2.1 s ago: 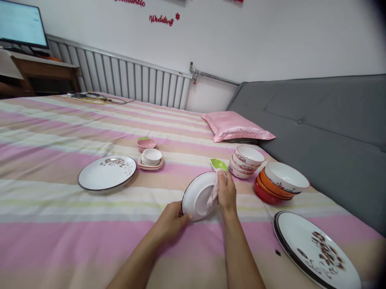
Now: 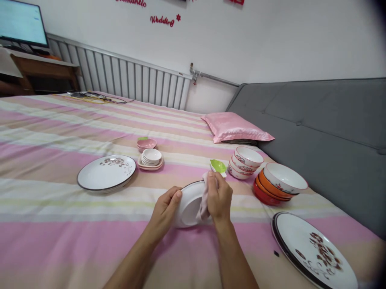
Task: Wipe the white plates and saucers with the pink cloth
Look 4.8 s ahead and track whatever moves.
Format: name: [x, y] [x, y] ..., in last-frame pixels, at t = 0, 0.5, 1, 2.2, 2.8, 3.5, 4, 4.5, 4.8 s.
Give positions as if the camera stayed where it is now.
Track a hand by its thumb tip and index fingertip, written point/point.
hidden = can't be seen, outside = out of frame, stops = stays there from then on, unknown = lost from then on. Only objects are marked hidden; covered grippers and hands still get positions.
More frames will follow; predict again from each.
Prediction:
small white plate with dark rim: [191, 205] [185, 215] [193, 204] [202, 201] [203, 192] [185, 212] [183, 206] [186, 213] [188, 214]
pink cloth: [205, 199] [191, 193] [212, 201] hidden [222, 194] [186, 187] [191, 186] [193, 189] [195, 190]
left hand: [183, 190]/[188, 198] [187, 194]/[188, 205] [183, 190]/[187, 198] [199, 213]/[199, 205] [191, 198]/[191, 202] [188, 196]/[190, 201] [183, 189]/[185, 191] [185, 191]/[187, 188] [187, 193]/[191, 191]
right hand: [211, 173]/[207, 184] [187, 182]/[189, 185] [218, 173]/[210, 185] unknown

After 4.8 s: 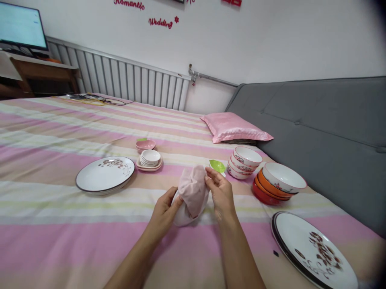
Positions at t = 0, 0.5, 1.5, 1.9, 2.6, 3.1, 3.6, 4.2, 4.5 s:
small white plate with dark rim: [186, 214] [182, 199] [179, 199] [181, 199] [184, 200] [184, 203] [189, 201] [183, 217] [178, 188]
pink cloth: [194, 190] [215, 188] [195, 207] [200, 204] [211, 201] [190, 193] [204, 197] [204, 193] [199, 199]
left hand: [185, 194]/[189, 192] [174, 187]/[175, 183] [178, 190]/[180, 184] [177, 189]/[178, 183] [177, 189]/[179, 184] [189, 201]/[186, 187] [194, 209]/[194, 191] [185, 204]/[184, 189] [163, 189]/[172, 191]
right hand: [205, 176]/[206, 169] [233, 171]/[237, 168] [196, 178]/[200, 176] [198, 179]/[201, 177] [204, 185]/[209, 190] [185, 188]/[182, 185] [201, 175]/[199, 175] [187, 200]/[168, 182] [172, 210]/[156, 202]

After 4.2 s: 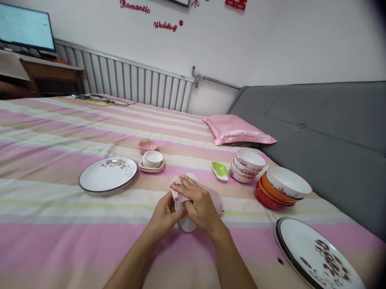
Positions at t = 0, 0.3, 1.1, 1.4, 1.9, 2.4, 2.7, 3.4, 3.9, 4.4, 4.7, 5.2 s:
small white plate with dark rim: [187, 220] [181, 190] [178, 196] [178, 197] [167, 184] [172, 180] [180, 184] [184, 214] [182, 213] [184, 197] [171, 190] [178, 192]
pink cloth: [208, 196] [203, 202] [181, 224] [198, 203] [183, 178] [190, 175] [200, 176] [183, 183] [170, 185] [204, 184] [199, 185] [191, 197]
left hand: [189, 207]/[188, 192] [167, 191]/[175, 193] [178, 198]/[179, 199] [182, 201]/[181, 201] [168, 189]/[172, 185] [170, 189]/[176, 183] [178, 193]/[178, 183] [185, 197]/[189, 198] [176, 190]/[182, 191] [168, 186]/[177, 189] [156, 183]/[164, 184] [165, 186]/[174, 191]
right hand: [190, 202]/[171, 184] [175, 213]/[159, 204] [185, 208]/[191, 206] [177, 221]/[186, 208] [171, 206]/[184, 180] [179, 193]/[199, 173] [193, 185]/[211, 167] [190, 192]/[184, 172] [180, 196]/[175, 179] [207, 186]/[204, 181] [203, 188]/[200, 189] [185, 202]/[179, 202]

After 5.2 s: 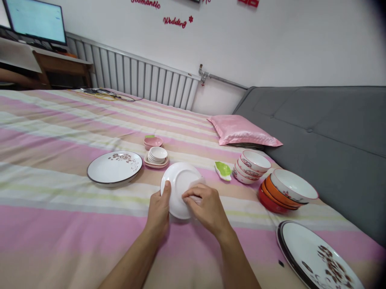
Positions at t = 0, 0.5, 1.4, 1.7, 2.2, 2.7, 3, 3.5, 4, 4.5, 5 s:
small white plate with dark rim: [182, 188] [179, 185] [189, 197] [187, 194] [179, 185] [188, 196] [189, 195] [188, 194] [191, 196] [191, 196] [194, 210]
pink cloth: [195, 193] [185, 197] [195, 193] [202, 201] [189, 210] [196, 201] [204, 209] [228, 197] [228, 203] [231, 196] [196, 189]
left hand: [171, 181]/[178, 186] [167, 179]/[176, 183] [181, 188]/[189, 199] [177, 184]/[185, 190] [167, 180]/[175, 185] [184, 190]/[187, 204] [181, 188]/[186, 201] [178, 186]/[183, 198] [182, 188]/[185, 204] [183, 189]/[185, 204] [194, 196]/[191, 210]
right hand: [189, 197]/[183, 197] [187, 203]/[182, 194] [202, 183]/[195, 179] [208, 184]/[202, 180] [189, 196]/[181, 195] [203, 183]/[196, 180] [210, 182]/[205, 179] [249, 176]/[249, 177] [252, 177]/[254, 183] [246, 173]/[248, 180] [201, 184]/[197, 187]

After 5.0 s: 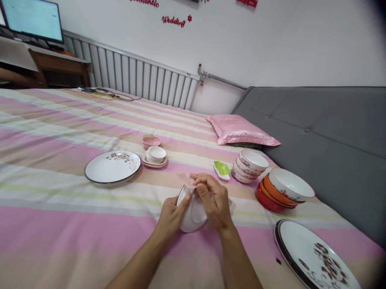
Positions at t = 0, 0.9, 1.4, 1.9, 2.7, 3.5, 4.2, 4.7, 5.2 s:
small white plate with dark rim: [192, 210] [198, 211] [188, 200] [174, 186] [162, 253] outside outside outside outside
pink cloth: [194, 189] [221, 229] [211, 216] [193, 222] hidden outside outside outside outside
left hand: [193, 195]/[190, 210] [192, 195]/[194, 212] [174, 183]/[181, 188] [154, 177]/[161, 176] [159, 288]/[169, 265] outside outside outside outside
right hand: [199, 183]/[196, 186] [215, 174]/[213, 189] [211, 177]/[205, 183] [199, 183]/[194, 181] unknown

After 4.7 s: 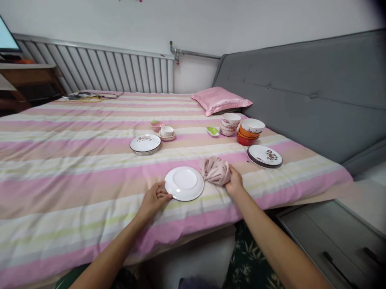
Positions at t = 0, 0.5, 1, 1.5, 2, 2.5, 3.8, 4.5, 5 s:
small white plate with dark rim: [184, 183] [181, 185] [175, 182] [174, 183] [173, 181] [176, 194] [178, 188] stops
pink cloth: [215, 171] [196, 176] [201, 184] [200, 184] [198, 182] [196, 181] [206, 177] [204, 181] [200, 184]
left hand: [173, 195]/[167, 183] [169, 198]/[169, 194] [162, 199]/[166, 195] [161, 199]/[164, 192] [161, 199]/[164, 192] [159, 199]/[164, 192] [163, 198]/[167, 192] stops
right hand: [229, 163]/[227, 165] [199, 165]/[197, 167] [184, 204]/[173, 199] [175, 200]/[166, 191] [176, 202]/[167, 198] [167, 191]/[160, 189] [189, 181]/[187, 172] [197, 202]/[193, 185] [195, 219]/[185, 203]

